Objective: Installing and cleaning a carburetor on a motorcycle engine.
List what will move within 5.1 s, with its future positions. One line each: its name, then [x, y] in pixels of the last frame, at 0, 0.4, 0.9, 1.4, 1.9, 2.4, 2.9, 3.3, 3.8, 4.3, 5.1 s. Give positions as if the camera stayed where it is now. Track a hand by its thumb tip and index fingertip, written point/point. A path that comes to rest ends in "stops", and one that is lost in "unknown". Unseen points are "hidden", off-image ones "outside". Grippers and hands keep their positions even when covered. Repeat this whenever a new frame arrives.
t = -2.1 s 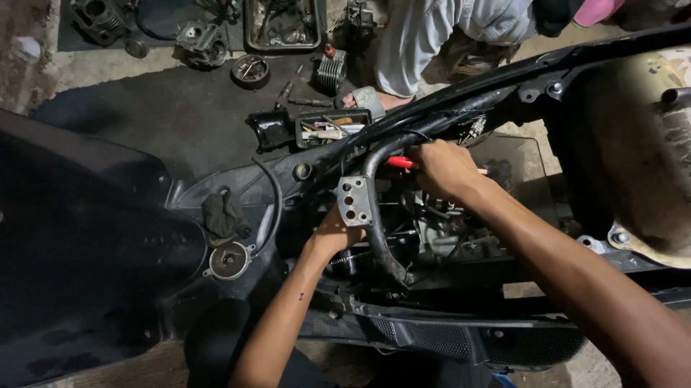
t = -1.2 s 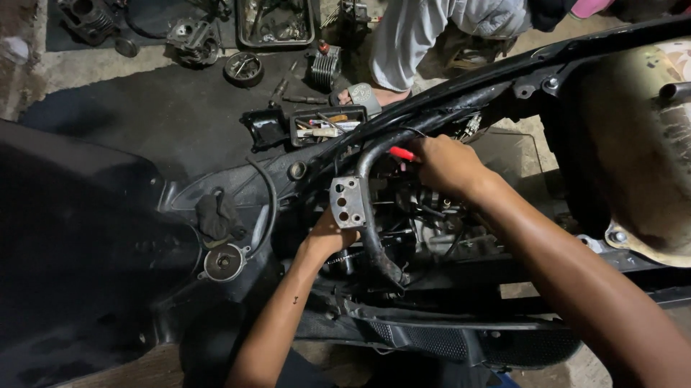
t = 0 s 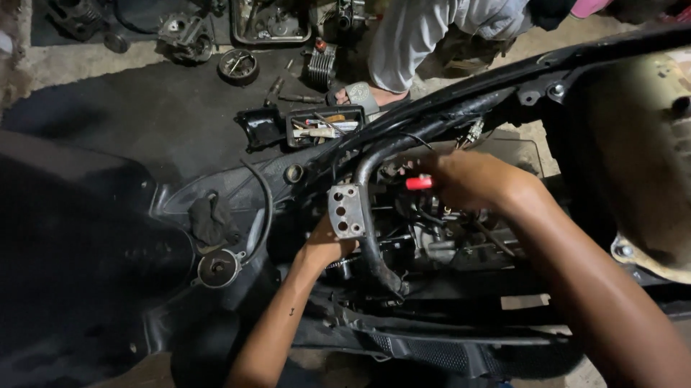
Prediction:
paintbrush with red-tipped wooden handle: [428, 182] [422, 170] [418, 177] [424, 211] [427, 216] [423, 195] [425, 201] [423, 216] [426, 216] [424, 221] [426, 208]
right hand: [453, 186]/[400, 163] [438, 185]/[440, 179] [430, 187]/[432, 185] [446, 218]/[425, 197] [443, 213]/[423, 199] [449, 201]/[403, 149] [435, 214]/[412, 175] [430, 213]/[414, 179] [430, 211]/[421, 192] [436, 217]/[407, 190] [441, 210]/[416, 188]

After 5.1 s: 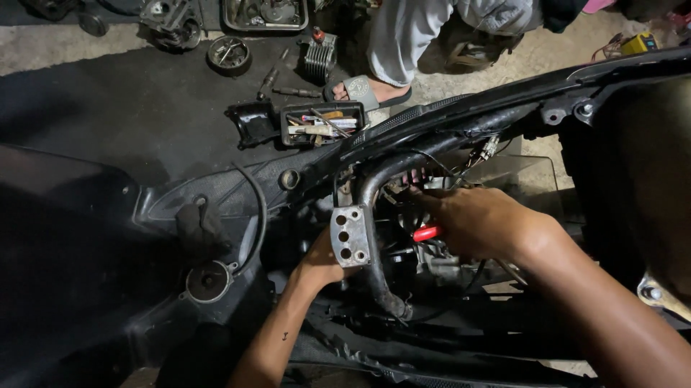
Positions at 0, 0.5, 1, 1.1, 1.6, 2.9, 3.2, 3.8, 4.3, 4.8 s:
paintbrush with red-tipped wooden handle: [434, 232] [426, 222] [424, 234] [426, 225] [461, 137] [342, 222] [263, 210] [238, 188] [236, 187] [247, 188]
left hand: [355, 248]/[355, 234] [354, 247]/[355, 234] [356, 245]/[359, 232] [357, 246]/[359, 232] [352, 238]/[354, 238] [372, 276]/[367, 283] [329, 258]/[329, 259] [293, 232]/[292, 229] [276, 226]/[279, 229] [285, 229]/[288, 234]
right hand: [451, 236]/[422, 208] [444, 232]/[421, 192] [430, 231]/[404, 208] [437, 227]/[413, 211] [460, 150]/[461, 115] [374, 251]/[337, 233] [430, 157]/[416, 138] [471, 125]/[459, 116] [482, 141]/[473, 117] [490, 132]/[484, 118]

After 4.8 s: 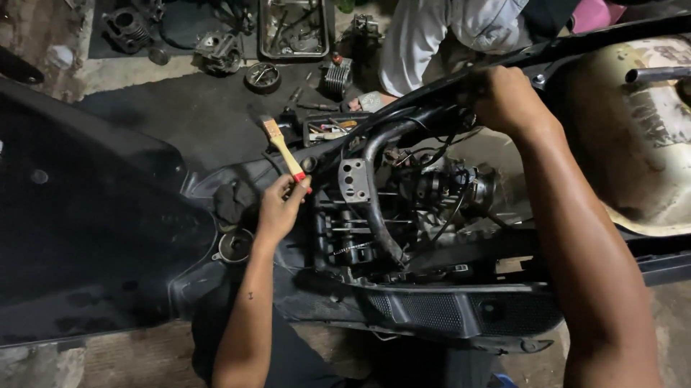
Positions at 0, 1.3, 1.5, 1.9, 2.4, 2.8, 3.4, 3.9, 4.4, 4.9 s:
paintbrush with red-tipped wooden handle: [280, 143] [288, 147] [287, 148] [265, 191] [262, 200] stops
thin black cable: [416, 122] [416, 122] [416, 122] [416, 122] [416, 122] [416, 122] [416, 122] [416, 122] [408, 121] [392, 119]
left hand: [307, 181]/[308, 188] [303, 186]/[304, 185] [298, 187]/[300, 188] [265, 219]/[263, 220] [274, 203]/[256, 212] [321, 187]/[321, 185] [373, 231]/[367, 224] [409, 224]/[402, 182] [423, 196]/[419, 192] [391, 197]/[392, 187]
right hand: [469, 100]/[465, 91] [484, 110]/[470, 97] [474, 107]/[468, 91] [455, 92]/[463, 79] [438, 107]/[450, 96] [422, 164]/[435, 158] [450, 161]/[457, 167] [444, 170]/[450, 170] [445, 178]/[450, 174] [448, 180]/[452, 177]

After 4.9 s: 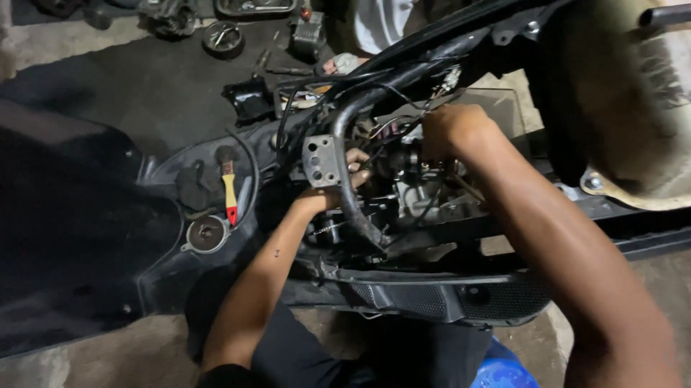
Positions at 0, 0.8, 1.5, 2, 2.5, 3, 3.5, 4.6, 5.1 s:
carburetor: [428, 160] [422, 153] [423, 160] [424, 156] [421, 153] [417, 159] [423, 160] [442, 153] [438, 149]
thin black cable: [362, 83] [339, 79] [338, 81] [335, 78] [336, 55] [380, 86] stops
left hand: [367, 173]/[367, 162] [330, 165]/[328, 167] [320, 160]/[324, 166] [316, 185]/[316, 172] [311, 160]/[311, 149] [348, 163]/[333, 155] [284, 204]/[276, 203] [413, 157]/[408, 159] [410, 165]/[422, 146]
right hand: [427, 152]/[431, 147] [427, 149]/[435, 143] [422, 146]/[430, 140] [428, 148]/[433, 143] [427, 146]/[431, 141] [422, 139]/[428, 134] [434, 126]/[435, 127] [452, 129]/[458, 125] [446, 180]/[455, 176]

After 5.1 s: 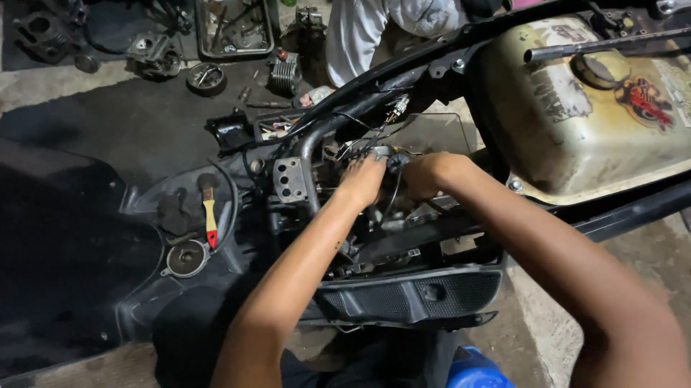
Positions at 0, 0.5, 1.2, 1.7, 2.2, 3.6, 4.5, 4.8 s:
carburetor: [398, 168] [400, 168] [397, 170] [398, 172] [397, 168] [389, 163] stops
left hand: [375, 183]/[385, 166] [374, 177]/[392, 150] [376, 178]/[394, 155] [391, 178]/[398, 165] [395, 165]/[386, 168] [386, 170]/[381, 165] [406, 184]/[386, 156] [399, 183]/[380, 163]
right hand: [407, 195]/[416, 191] [409, 192]/[414, 187] [412, 192]/[417, 191] [408, 199]/[416, 193] [413, 188]/[421, 180] [398, 179]/[406, 181] [401, 169]/[408, 170] [403, 178]/[406, 175]

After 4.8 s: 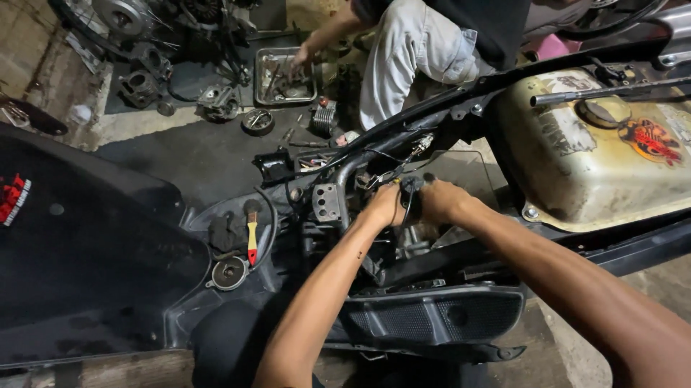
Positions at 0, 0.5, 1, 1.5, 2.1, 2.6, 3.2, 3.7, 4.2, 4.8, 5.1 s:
left hand: [422, 211]/[406, 193] [422, 210]/[410, 193] [415, 212]/[400, 197] [412, 211]/[400, 198] [411, 210]/[398, 197] [407, 214]/[396, 197] [419, 204]/[407, 193] [416, 209]/[406, 197] [402, 214]/[397, 202] [401, 213]/[399, 203] [408, 208]/[399, 196]

